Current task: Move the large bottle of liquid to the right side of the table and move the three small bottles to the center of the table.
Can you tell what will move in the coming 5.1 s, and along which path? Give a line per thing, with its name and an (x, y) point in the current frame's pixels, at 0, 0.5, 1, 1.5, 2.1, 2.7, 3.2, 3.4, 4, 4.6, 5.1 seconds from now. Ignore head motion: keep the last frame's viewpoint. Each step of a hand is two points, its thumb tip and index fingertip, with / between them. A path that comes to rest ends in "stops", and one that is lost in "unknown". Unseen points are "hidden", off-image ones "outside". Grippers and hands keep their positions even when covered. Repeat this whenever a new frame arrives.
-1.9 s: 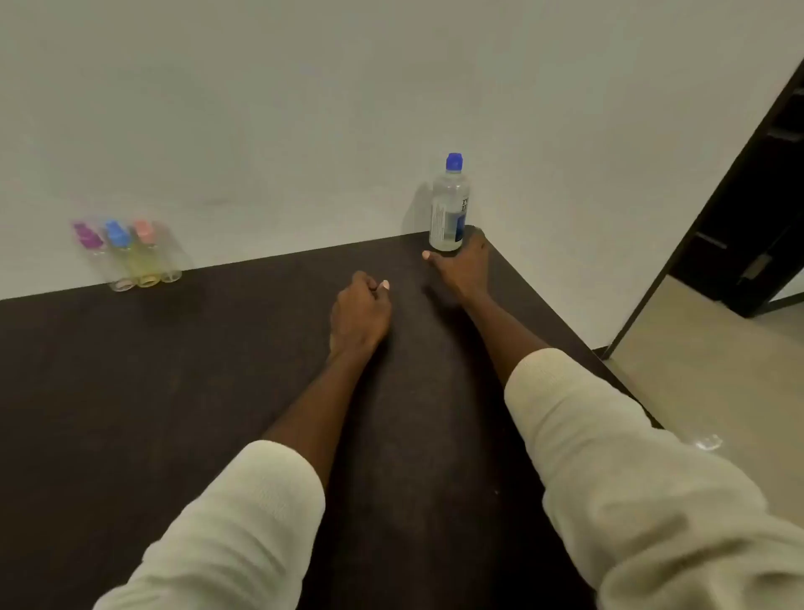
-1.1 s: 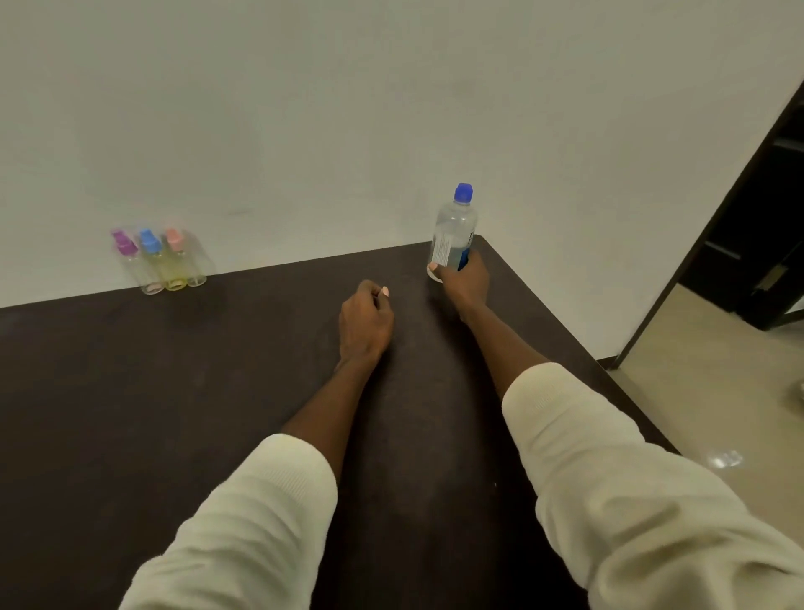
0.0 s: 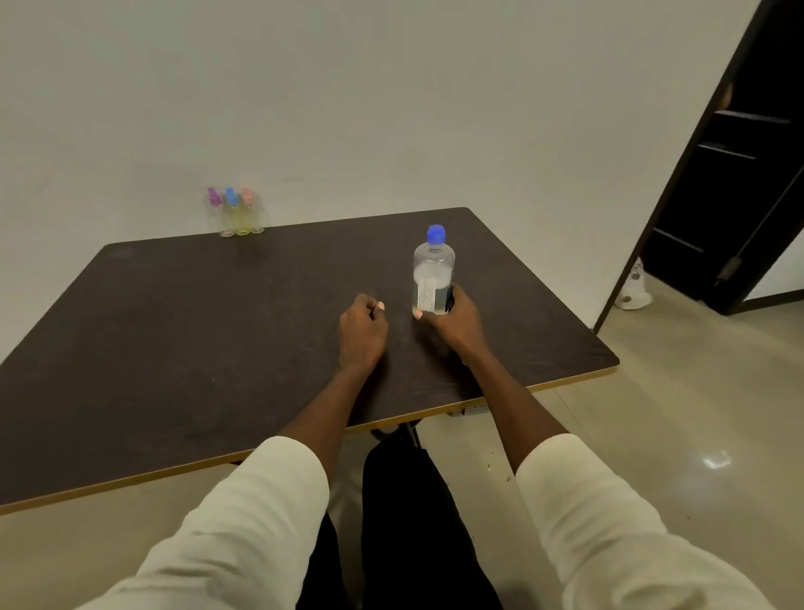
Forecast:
small clear bottle for the pink spray cap: (254, 216) (254, 216) (254, 216) (254, 216) (261, 210) (270, 212) (270, 211) (270, 211) (281, 228) (326, 288) (352, 301)
pink spray cap with dip tube: (247, 196) (247, 196) (247, 196) (247, 196) (257, 193) (267, 196) (267, 194) (266, 194) (280, 208) (328, 258) (350, 274)
small yellowish spray bottle with light blue cap: (237, 213) (237, 213) (237, 213) (237, 213) (235, 208) (237, 207) (245, 208) (248, 208) (250, 220) (294, 286) (317, 297)
left hand: (377, 308)/(380, 310) (331, 299)/(338, 305) (229, 254)/(228, 252) (230, 218)/(221, 210) (241, 216)/(223, 201) (245, 211)/(230, 202) (249, 210)/(234, 199) (251, 212)/(237, 199) (257, 226)/(251, 224) (301, 293)/(292, 277) (322, 307)/(307, 288)
right hand: (415, 311)/(437, 288) (382, 308)/(379, 308) (285, 253)/(290, 249) (246, 217)/(267, 207) (255, 219)/(267, 220) (264, 220)/(275, 219) (267, 221)/(273, 219) (269, 222)/(273, 220) (275, 234)/(278, 233) (324, 292)/(322, 287) (349, 311)/(347, 298)

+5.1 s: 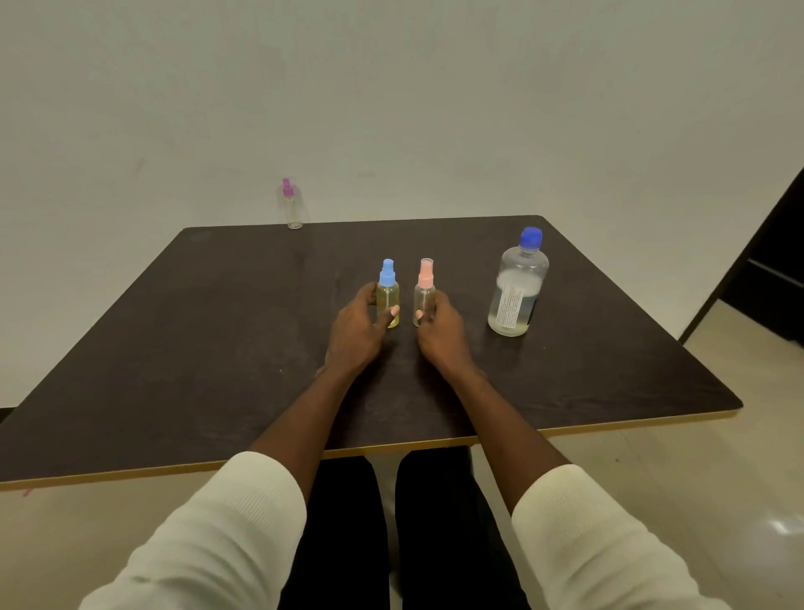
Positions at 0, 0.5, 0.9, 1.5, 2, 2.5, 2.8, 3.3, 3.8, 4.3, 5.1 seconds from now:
small clear bottle for the pink spray cap: (425, 302) (423, 300) (423, 301) (423, 301) (423, 301) (423, 301) (423, 301) (423, 301) (423, 301) (421, 301) (416, 319)
small clear spray bottle with purple cap: (291, 204) (291, 204) (291, 204) (291, 204) (291, 199) (294, 223) (293, 259) (333, 291) stops
left hand: (394, 305)/(379, 284) (395, 310)/(372, 285) (297, 290)/(302, 292) (243, 240)/(245, 244) (250, 223)/(250, 229) (253, 232)/(255, 237) (257, 267)/(262, 273) (299, 310)/(307, 305) (305, 298)/(307, 310) (337, 309)/(337, 317) (385, 314)/(386, 312)
right hand: (422, 312)/(419, 298) (416, 310)/(436, 294) (346, 309)/(342, 309) (278, 237)/(294, 231) (279, 211)/(298, 206) (283, 236)/(290, 234) (283, 280)/(289, 270) (327, 316)/(338, 302) (326, 320)/(340, 317) (404, 320)/(415, 314) (412, 325)/(414, 312)

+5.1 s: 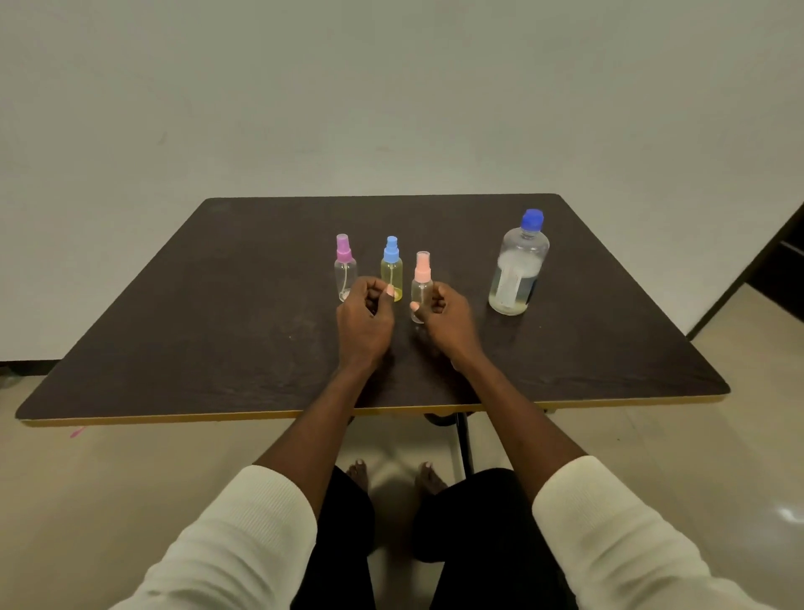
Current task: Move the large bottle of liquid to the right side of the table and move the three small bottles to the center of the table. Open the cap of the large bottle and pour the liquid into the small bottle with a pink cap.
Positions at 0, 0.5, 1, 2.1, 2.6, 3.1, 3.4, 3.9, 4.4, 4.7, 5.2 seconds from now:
dark blue screw cap: (533, 219) (533, 219) (533, 219) (533, 219) (532, 219) (532, 220) (531, 219) (531, 218) (582, 291) (575, 308) (580, 315)
small clear bottle for the pink spray cap: (421, 298) (419, 319) stops
pink spray cap with dip tube: (422, 265) (421, 288) stops
left hand: (388, 292)/(389, 290) (406, 300)/(402, 279) (418, 300)/(409, 276) (548, 292)/(503, 257) (542, 290)/(507, 259) (542, 290)/(506, 259) (541, 290)/(504, 258) (539, 289)/(504, 260) (541, 292)/(505, 261) (540, 295)/(496, 263) (506, 288)/(498, 277)
right hand: (414, 304)/(417, 291) (408, 327)/(412, 309) (410, 329)/(413, 312) (511, 226)/(539, 223) (527, 226)/(537, 211) (529, 227)/(535, 215) (528, 225)/(536, 212) (528, 225)/(534, 210) (574, 296)/(584, 285) (570, 316)/(585, 298) (575, 311)/(575, 307)

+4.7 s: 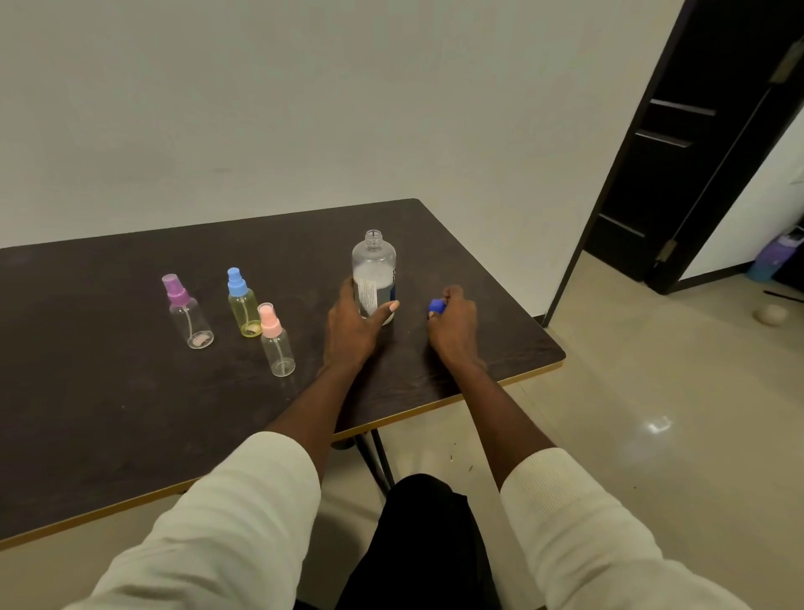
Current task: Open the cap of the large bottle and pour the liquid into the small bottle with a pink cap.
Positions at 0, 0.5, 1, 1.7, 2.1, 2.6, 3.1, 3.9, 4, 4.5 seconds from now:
pink spray cap with dip tube: (269, 319) (269, 319) (269, 319) (260, 316) (260, 316) (263, 317) (263, 315) (264, 314) (259, 313) (179, 313)
left hand: (397, 300)/(354, 276) (358, 302)/(350, 292) (257, 324)/(236, 309) (263, 321)/(256, 302) (266, 322)/(253, 305) (269, 325)/(257, 311) (268, 329)/(245, 309) (269, 330)/(250, 313) (265, 328)/(240, 311) (191, 317)/(168, 321)
right hand: (432, 314)/(442, 295) (429, 311)/(427, 307) (303, 359)/(308, 321) (270, 356)/(263, 341) (266, 360)/(269, 343) (265, 362)/(272, 343) (263, 362)/(275, 347) (263, 364)/(278, 350) (262, 366)/(276, 346) (255, 370)/(266, 341)

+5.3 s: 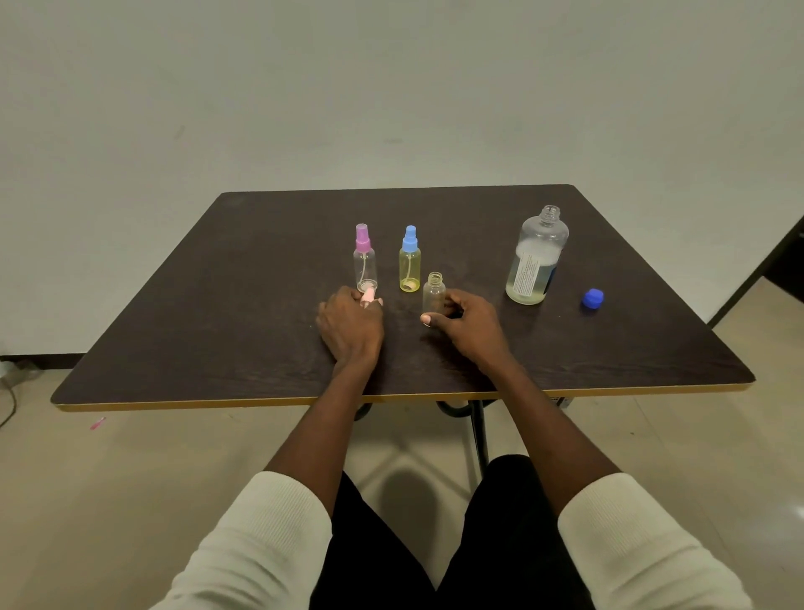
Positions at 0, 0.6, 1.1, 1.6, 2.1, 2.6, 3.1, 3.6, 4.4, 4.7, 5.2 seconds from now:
large clear plastic bottle with label: (536, 257) (536, 257) (536, 257) (539, 249) (502, 266) (484, 275) (481, 278) (482, 276) stops
left hand: (377, 298)/(364, 297) (397, 288)/(389, 275) (465, 300)/(416, 259) (459, 305)/(431, 279) (450, 302)/(431, 283) (442, 301)/(426, 281) stops
right hand: (424, 316)/(431, 304) (421, 321)/(433, 293) (499, 276)/(548, 267) (506, 245)/(561, 234) (479, 267)/(507, 235) (457, 295)/(470, 247) (454, 302)/(460, 251) (454, 300)/(456, 249) (457, 295)/(457, 242) stops

